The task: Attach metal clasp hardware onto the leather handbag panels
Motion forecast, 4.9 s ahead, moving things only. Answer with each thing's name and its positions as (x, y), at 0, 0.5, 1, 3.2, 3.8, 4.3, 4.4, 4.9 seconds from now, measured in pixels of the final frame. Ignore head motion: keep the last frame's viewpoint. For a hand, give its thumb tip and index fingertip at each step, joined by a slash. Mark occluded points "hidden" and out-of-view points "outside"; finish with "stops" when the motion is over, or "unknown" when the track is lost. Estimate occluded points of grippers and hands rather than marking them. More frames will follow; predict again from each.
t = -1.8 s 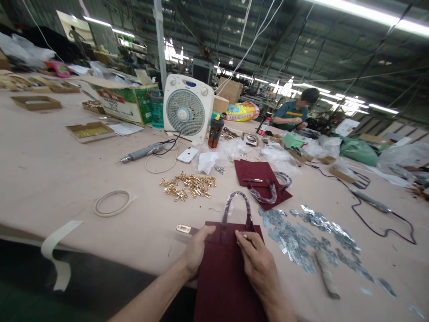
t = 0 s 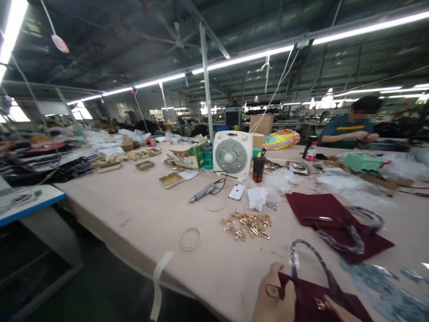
burgundy handbag panel with handle and beige backing: (318, 306) outside outside hidden outside stops
gold twist-lock clasp: (320, 291) (313, 276) stops
left hand: (290, 284)/(286, 268) (289, 285)/(295, 284) (295, 288)/(298, 282) unknown

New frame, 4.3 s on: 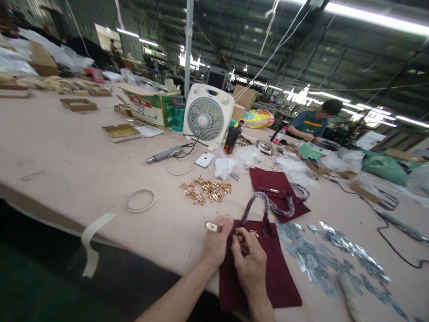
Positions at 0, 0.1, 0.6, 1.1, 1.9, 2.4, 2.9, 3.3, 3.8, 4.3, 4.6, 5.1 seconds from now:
burgundy handbag panel with handle and beige backing: (258, 267) (258, 267) (259, 268) (259, 268) (261, 269) (254, 253) (245, 245) (248, 243) (247, 263) (252, 288) (254, 293) (255, 288)
gold strap loop fitting: hidden hidden hidden hidden hidden hidden hidden (228, 187) (272, 184) (296, 257) (292, 261) (276, 258)
left hand: (233, 219)/(236, 230) (233, 219)/(236, 229) (233, 221)/(240, 226) (233, 221)/(237, 230) (236, 222)/(242, 227) (232, 221)/(236, 221) (223, 214)/(220, 208) (216, 211)/(218, 206) (222, 210)/(225, 208) (247, 215)/(252, 206) (277, 260)/(281, 265) (295, 254)/(293, 256)
right hand: (236, 238)/(234, 231) (236, 237)/(234, 231) (235, 238)/(235, 231) (235, 238)/(234, 233) (238, 235)/(240, 232) (241, 237)/(244, 237) (239, 184)/(238, 187) (229, 189)/(230, 190) (272, 179)/(272, 185) (302, 259)/(296, 260) (300, 264)/(295, 263) (279, 264)/(275, 264)

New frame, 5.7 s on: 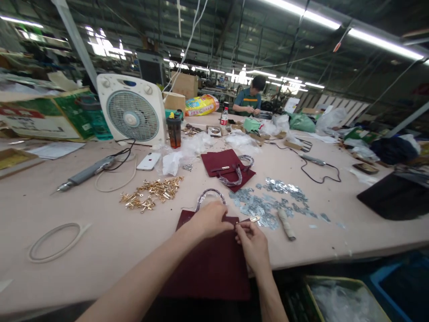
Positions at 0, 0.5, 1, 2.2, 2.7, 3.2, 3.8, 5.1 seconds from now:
burgundy handbag panel with handle and beige backing: (208, 255) (211, 260) (209, 260) hidden (232, 275) (242, 273) (219, 268) (223, 268)
left hand: (233, 226)/(229, 220) (231, 244)/(220, 217) (233, 240)/(220, 220) unknown
right hand: (236, 224)/(238, 227) (233, 226)/(235, 229) (231, 227)/(233, 226) (271, 257)/(248, 252) (298, 275)/(264, 253) (282, 252)/(278, 231) (249, 242)/(249, 229) (222, 228)/(227, 226)

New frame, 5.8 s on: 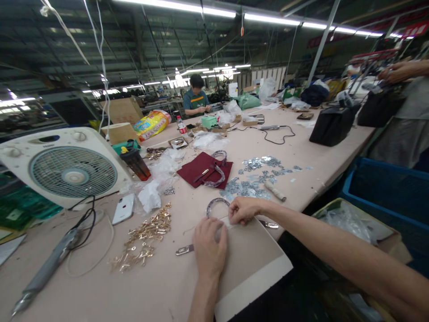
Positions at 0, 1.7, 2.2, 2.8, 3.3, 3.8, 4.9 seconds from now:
burgundy handbag panel with handle and beige backing: (245, 264) hidden (239, 234) (239, 238) (239, 249) (237, 258) (237, 262)
silver metal backing plate: hidden hidden hidden hidden (252, 186) (230, 208) (220, 225)
right hand: (232, 226)/(232, 223) (265, 182)/(261, 183) (264, 182)/(260, 177) (261, 184)/(257, 183) (252, 186)/(251, 186) (231, 207)/(232, 208) (222, 228)/(221, 232)

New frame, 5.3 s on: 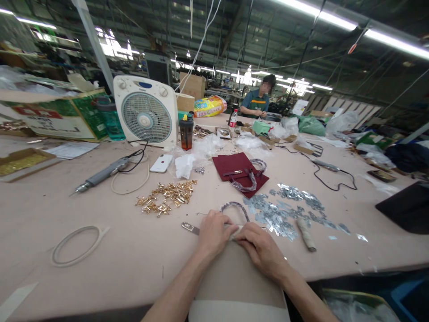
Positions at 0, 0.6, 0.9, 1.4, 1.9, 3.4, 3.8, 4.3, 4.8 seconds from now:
burgundy handbag panel with handle and beige backing: (239, 276) (239, 275) (238, 276) (240, 272) (245, 260) (245, 252) (243, 275) (242, 272) (239, 275)
silver metal backing plate: hidden hidden hidden hidden hidden (291, 202) (294, 199) (277, 234) (271, 238)
left hand: (237, 227)/(234, 228) (233, 222)/(232, 228) (229, 221)/(231, 227) (229, 221)/(232, 224) (231, 221)/(232, 222) (231, 221)/(232, 221) (232, 223)/(235, 220) (264, 250)/(263, 237) (264, 247)/(260, 238)
right hand: (241, 239)/(234, 243) (242, 239)/(234, 240) (241, 236)/(234, 238) (243, 237)/(238, 234) (295, 218)/(289, 216) (292, 204)/(288, 204) (293, 199)/(291, 200) (280, 238)/(274, 234) (277, 242)/(273, 238)

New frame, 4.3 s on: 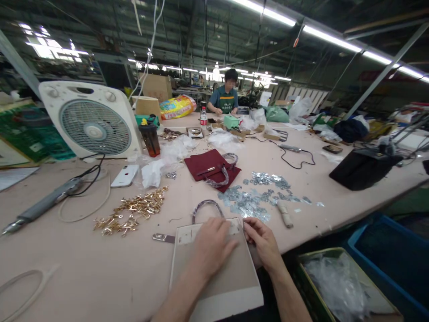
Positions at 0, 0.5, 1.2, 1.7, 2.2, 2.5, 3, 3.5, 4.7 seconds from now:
burgundy handbag panel with handle and beige backing: (214, 268) (214, 272) (217, 271) (217, 272) (217, 271) (216, 275) (213, 280) (213, 277) (210, 249)
silver metal backing plate: (244, 223) (241, 227) (241, 229) (241, 231) (241, 232) (256, 223) (233, 235) stops
left hand: (234, 241)/(232, 228) (236, 238)/(231, 230) (239, 242)/(237, 235) (240, 242)/(238, 241) (238, 241)/(238, 243) (238, 246)/(237, 232) (238, 246)/(236, 230) stops
right hand: (246, 225)/(243, 223) (245, 230)/(243, 227) (244, 229)/(241, 229) (245, 231)/(243, 232) (244, 231)/(241, 233) (256, 225)/(253, 224) (236, 235)/(233, 234) (236, 235)/(233, 233) (261, 198)/(258, 198)

